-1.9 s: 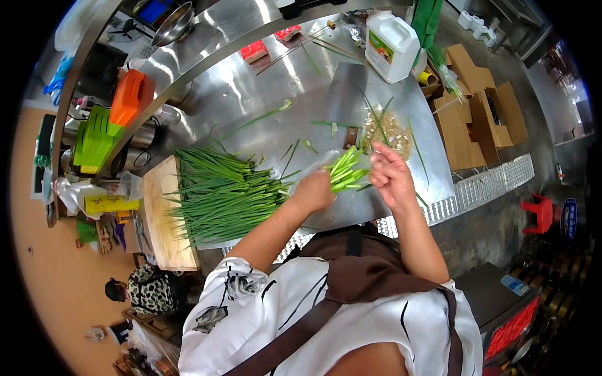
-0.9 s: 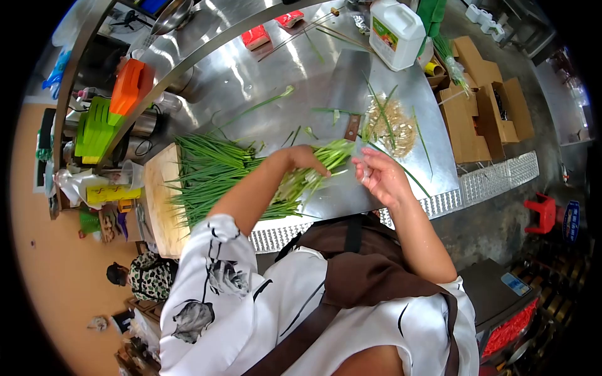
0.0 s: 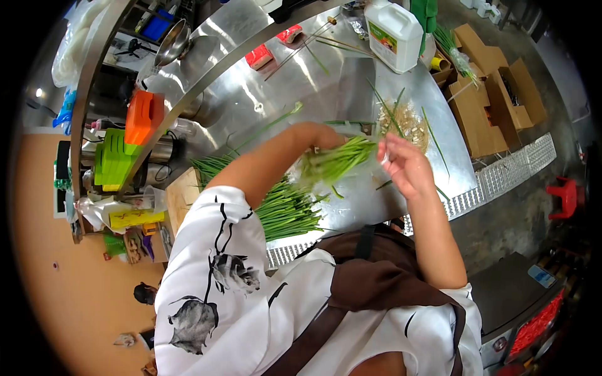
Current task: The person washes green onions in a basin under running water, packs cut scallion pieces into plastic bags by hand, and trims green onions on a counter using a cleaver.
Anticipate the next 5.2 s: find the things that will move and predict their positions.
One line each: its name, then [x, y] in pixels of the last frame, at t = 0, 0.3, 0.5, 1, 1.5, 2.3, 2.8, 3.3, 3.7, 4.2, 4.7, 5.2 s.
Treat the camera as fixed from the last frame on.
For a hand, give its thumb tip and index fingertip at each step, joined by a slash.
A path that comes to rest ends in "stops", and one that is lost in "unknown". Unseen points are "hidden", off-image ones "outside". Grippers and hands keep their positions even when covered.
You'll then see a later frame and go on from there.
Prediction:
clear plastic bag: [334, 160] [338, 149] [339, 146] [336, 143] [337, 139] [326, 130] [294, 103] [258, 78] [221, 124] [205, 140] [207, 164] [218, 171]
bunch of cut scallion pieces: [337, 160] [335, 155] [336, 153] [332, 149] [334, 144] [325, 144] [307, 134] [264, 74] [228, 129] [214, 141] [214, 166] [223, 170]
left hand: [350, 150]/[338, 154] [334, 147]/[330, 149] [335, 140]/[333, 146] [322, 134]/[326, 133] [312, 136]/[315, 132] [280, 109]/[284, 116] [288, 67]/[285, 64] [224, 48]/[224, 48] [184, 85]/[182, 83] [157, 126]/[158, 122] [162, 149]/[163, 144] [179, 160]/[182, 154]
right hand: [390, 144]/[388, 136] [395, 136]/[394, 129] [386, 137]/[391, 125] [334, 169]/[317, 149] [325, 166]/[303, 146] [334, 129]/[332, 122] [318, 130]/[313, 107] [323, 158]/[320, 153] [319, 139]/[321, 135] [315, 169]/[320, 163] [327, 175]/[328, 168] [325, 148]/[326, 144]

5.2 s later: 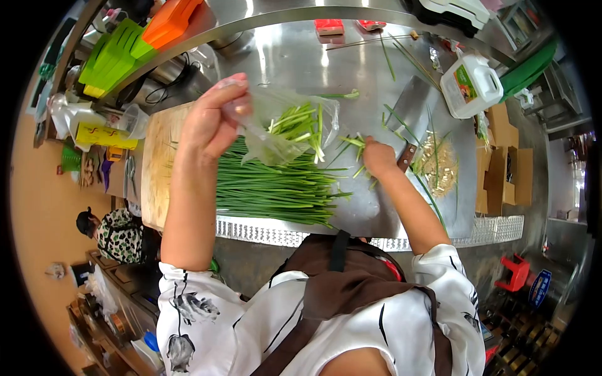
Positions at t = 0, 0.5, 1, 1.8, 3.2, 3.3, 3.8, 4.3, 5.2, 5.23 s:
clear plastic bag: [287, 124] [320, 128] [313, 124] [204, 192] [177, 189] [177, 186] [231, 155] [323, 145] [287, 156] [285, 155]
bunch of cut scallion pieces: [295, 127] [317, 131] [323, 132] [233, 174] [210, 168] [211, 165] [261, 147] [332, 142] [291, 149] [289, 148]
single green onion with pale end: [334, 96] [334, 96] [334, 96] [334, 96] [315, 98] [282, 108] hidden hidden hidden hidden
left hand: [240, 83]/[244, 78] [278, 86]/[290, 79] [255, 77]/[268, 69] [120, 219]/[118, 190] [106, 217]/[104, 191] [105, 214]/[104, 187] [145, 151]/[161, 108] [273, 136]/[277, 127] [253, 174]/[242, 148] [249, 176]/[237, 149]
right hand: [369, 148]/[370, 145] [307, 131]/[302, 122] [372, 125]/[363, 114] [380, 65]/[389, 62] [353, 124]/[354, 121] [342, 140]/[344, 136] [374, 166]/[370, 161] [371, 146]/[377, 132] [312, 130]/[324, 120] [312, 130]/[323, 118]

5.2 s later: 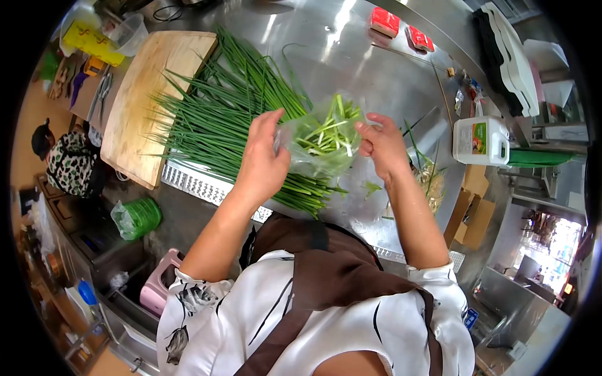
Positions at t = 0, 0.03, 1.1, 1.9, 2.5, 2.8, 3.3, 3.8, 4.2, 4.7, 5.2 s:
clear plastic bag: [322, 139] [321, 138] [369, 114] [401, 155] [410, 171] [417, 181] [443, 203] [420, 229] [411, 227] [416, 215] [391, 194]
bunch of cut scallion pieces: [329, 133] [328, 133] [378, 112] [398, 150] [404, 175] [415, 180] [446, 204] [425, 232] [416, 223] [405, 212] [394, 201]
left hand: [278, 145]/[277, 111] [272, 145]/[271, 109] [300, 44]/[303, 49] [376, 145]/[388, 78] [388, 174]/[396, 121] [408, 181]/[415, 158] [403, 227]/[428, 185] [432, 198]/[422, 209] [407, 219]/[420, 219] [407, 208]/[439, 194] [376, 211]/[370, 209]
right hand: [358, 124]/[366, 117] [359, 124]/[367, 116] [441, 120]/[443, 119] [402, 142]/[409, 144] [398, 161]/[400, 149] [437, 183]/[446, 176] [419, 227]/[425, 213] [444, 217]/[445, 208] [437, 206]/[436, 186] [427, 221]/[435, 209] [433, 199]/[437, 201]

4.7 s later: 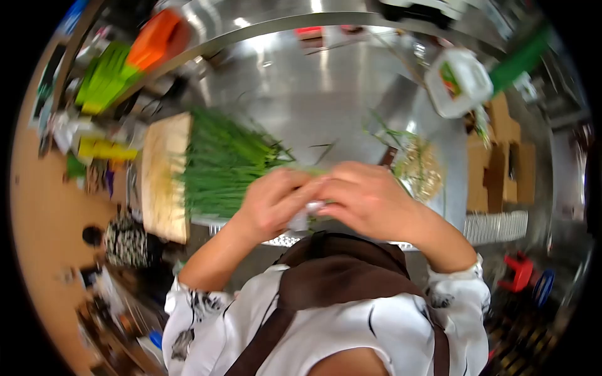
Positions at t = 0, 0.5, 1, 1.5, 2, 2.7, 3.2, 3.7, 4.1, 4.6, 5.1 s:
clear plastic bag: [306, 209] [331, 189] [315, 192] [318, 216] [307, 202] [361, 188] [391, 202] [471, 132] [465, 130] stops
bunch of cut scallion pieces: [335, 203] [333, 195] [305, 186] [314, 222] [296, 193] [367, 181] [392, 202] [469, 135] [463, 130] stops
long green onion leaf: [419, 210] [419, 210] [419, 210] [419, 210] [419, 210] [419, 210] [419, 210] [419, 210] [419, 210] [424, 216] [391, 197]
left hand: [308, 204]/[325, 178] [294, 214]/[291, 214] [316, 226]/[315, 208] [312, 236]/[312, 231] [310, 228]/[314, 222] [341, 224]/[340, 215] [368, 225]/[370, 216] [416, 157]/[430, 148] [421, 148]/[429, 144] [258, 175]/[252, 154] [241, 214]/[239, 221]
right hand: [326, 210]/[326, 196] [385, 178]/[387, 179] [325, 226]/[319, 222] [322, 235]/[313, 219] [330, 217]/[319, 206] [355, 223]/[347, 196] [403, 222]/[402, 198] [492, 130]/[499, 121] [452, 187]/[460, 178] [435, 233]/[437, 233] [336, 195]/[339, 179]

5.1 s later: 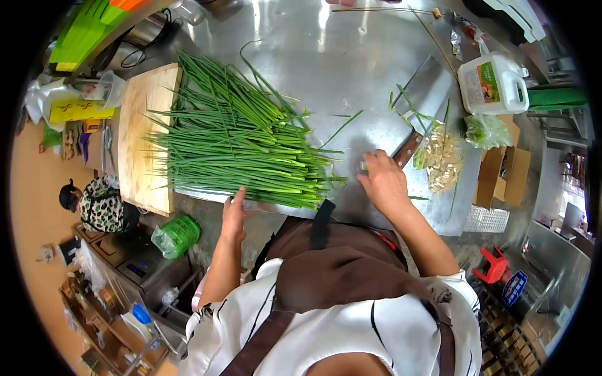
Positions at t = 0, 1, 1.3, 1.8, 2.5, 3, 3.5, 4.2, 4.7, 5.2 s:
cleaver with wooden handle: [422, 99] [432, 100] [419, 115] [382, 85] [367, 98] [365, 73] [248, 76] [160, 99] stops
pile of onion root trimmings: [441, 158] [441, 158] [441, 158] [441, 158] [441, 158] hidden hidden [442, 159] [412, 112] [396, 162]
long green onion leaf: [417, 191] [341, 133] [321, 122] [335, 139] [291, 148] [261, 156] stops
left hand: [238, 188]/[232, 193] [329, 173]/[338, 149] [345, 151]/[354, 143] [337, 157]/[345, 151] [287, 141]/[292, 116] [335, 165]/[347, 147] [251, 209]/[244, 199] [363, 177]/[347, 140] [410, 157]/[408, 134] [385, 211]/[370, 168]
right hand: [359, 179]/[364, 161] [438, 174]/[429, 157] [453, 208]/[434, 184] [430, 171]/[418, 159] [411, 198]/[409, 178] [404, 178]/[401, 155] [181, 106]/[167, 93] [446, 182]/[462, 174] [419, 103]/[436, 83] [397, 149]/[379, 140]

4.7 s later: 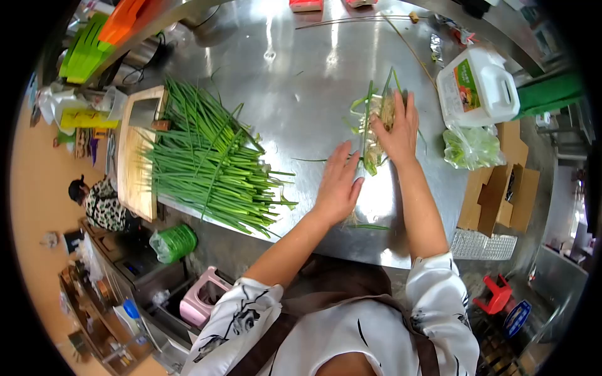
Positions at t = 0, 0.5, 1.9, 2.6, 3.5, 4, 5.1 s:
pile of onion root trimmings: [378, 130] [352, 187] [315, 179] [175, 267] [190, 273] [217, 284] [142, 299]
green onion leaf scrap: hidden hidden [285, 212] [274, 201] [357, 207] [292, 193] [136, 260]
left hand: [360, 181]/[356, 154] [333, 238]/[311, 192] [332, 173]/[326, 161] [158, 262]/[157, 241] [178, 268]/[180, 249] [212, 283]/[217, 265] [140, 301]/[138, 296]
right hand: [378, 118]/[398, 93] [349, 171]/[328, 162] [347, 213]/[345, 153] [296, 197]/[292, 193] [349, 162]/[350, 158] [318, 220]/[319, 209] [151, 260]/[150, 257]

